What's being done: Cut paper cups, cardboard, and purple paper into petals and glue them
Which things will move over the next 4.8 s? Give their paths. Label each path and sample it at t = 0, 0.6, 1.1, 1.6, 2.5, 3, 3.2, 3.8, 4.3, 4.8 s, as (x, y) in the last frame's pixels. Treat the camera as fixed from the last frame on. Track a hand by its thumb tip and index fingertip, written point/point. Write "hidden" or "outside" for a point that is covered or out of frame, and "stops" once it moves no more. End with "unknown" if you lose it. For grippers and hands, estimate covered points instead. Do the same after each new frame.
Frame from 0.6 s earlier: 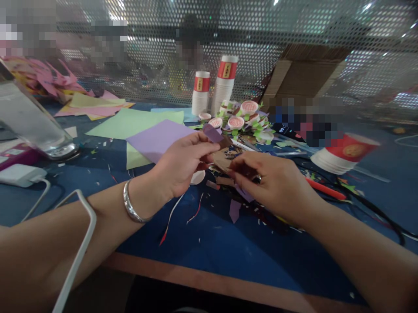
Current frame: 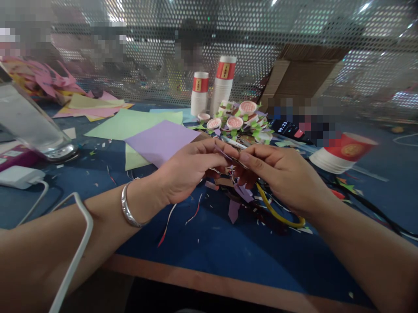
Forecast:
purple paper petal with brown cardboard piece: (229, 157) (230, 163) (237, 154) (223, 146) (206, 133) (205, 140) (207, 138) stops
blue hot glue gun: hidden hidden hidden (268, 164) (271, 152) (282, 133) (297, 126) (282, 133) (275, 139) (275, 139)
left hand: (230, 164)/(235, 158) (237, 170)/(242, 157) (246, 163)/(242, 161) (227, 148)/(227, 151) (214, 139)/(208, 140) (214, 147)/(217, 149) (213, 145)/(216, 146) (211, 141)/(212, 142) (215, 140)/(213, 144) (217, 139)/(213, 145)
right hand: (235, 154)/(239, 173) (239, 154)/(245, 172) (246, 148)/(253, 162) (270, 147)/(274, 153) (264, 155)/(274, 162) (279, 141)/(285, 146) (279, 140)/(294, 144) (259, 153)/(282, 174) (254, 159)/(261, 164) (257, 159)/(262, 165)

